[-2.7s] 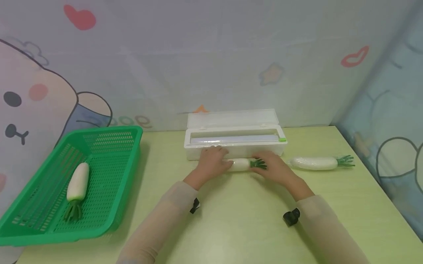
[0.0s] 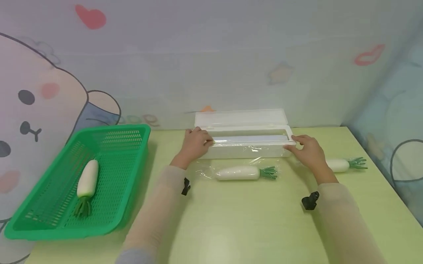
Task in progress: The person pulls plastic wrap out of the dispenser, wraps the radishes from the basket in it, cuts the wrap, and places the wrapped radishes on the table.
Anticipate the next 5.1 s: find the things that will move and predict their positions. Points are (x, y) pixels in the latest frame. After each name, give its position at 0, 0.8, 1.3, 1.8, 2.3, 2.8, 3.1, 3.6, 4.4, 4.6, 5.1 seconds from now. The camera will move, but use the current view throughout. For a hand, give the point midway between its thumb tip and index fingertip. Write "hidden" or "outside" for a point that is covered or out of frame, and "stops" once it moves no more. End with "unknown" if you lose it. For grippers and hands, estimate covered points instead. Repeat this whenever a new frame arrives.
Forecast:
clear plastic wrap sheet: (243, 159) (247, 157) (247, 156) (247, 156) (246, 157) (248, 168) (248, 175) stops
left hand: (212, 142) (208, 143) (211, 146) (207, 145) (207, 148) (205, 162) (205, 175) (206, 185) (205, 180) (205, 179) (205, 169)
right hand: (282, 140) (282, 140) (277, 144) (280, 147) (280, 148) (283, 160) (286, 171) (285, 185) (278, 178) (276, 177) (281, 167)

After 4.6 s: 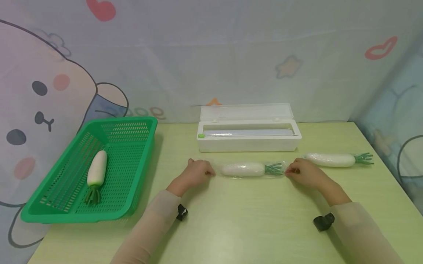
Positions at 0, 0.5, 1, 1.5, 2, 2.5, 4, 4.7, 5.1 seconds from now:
white radish with green leaves: (249, 169) (249, 169) (249, 169) (246, 170) (233, 180) (247, 178) (351, 179) (344, 181) (344, 181)
clear plastic wrap sheet: (251, 169) (251, 169) (250, 170) (247, 170) (235, 181) (248, 179) (349, 179) (336, 181) (336, 181)
left hand: (210, 172) (210, 162) (214, 169) (212, 165) (210, 157) (219, 156) (305, 178) (288, 163) (249, 130)
right hand: (280, 172) (285, 162) (276, 166) (274, 171) (257, 203) (278, 199) unknown

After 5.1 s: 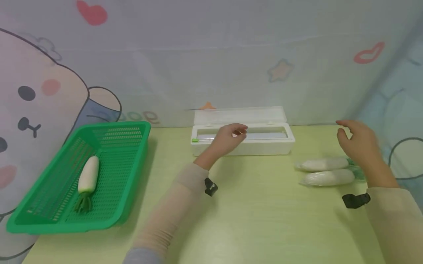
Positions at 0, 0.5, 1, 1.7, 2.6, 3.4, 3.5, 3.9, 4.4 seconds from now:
clear plastic wrap sheet: hidden hidden (241, 139) (242, 139) (241, 135) (242, 131) (242, 131) (242, 126) (242, 123)
left hand: (244, 132) (208, 127) (203, 138) (201, 138) (204, 128) (204, 121) (203, 119) (203, 116) (202, 111)
right hand: (329, 126) (288, 123) (272, 138) (275, 138) (273, 127) (273, 121) (274, 120) (275, 116) (276, 109)

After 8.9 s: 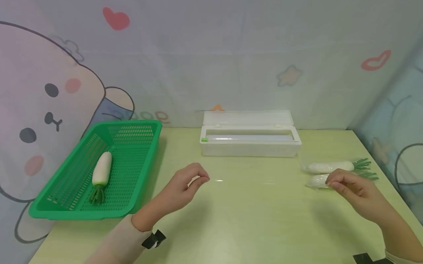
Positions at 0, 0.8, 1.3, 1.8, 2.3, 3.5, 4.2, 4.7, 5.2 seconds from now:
white radish with green leaves: (101, 173) (101, 173) (101, 173) (101, 173) (101, 173) (102, 173) (103, 159) (118, 119) (188, 116)

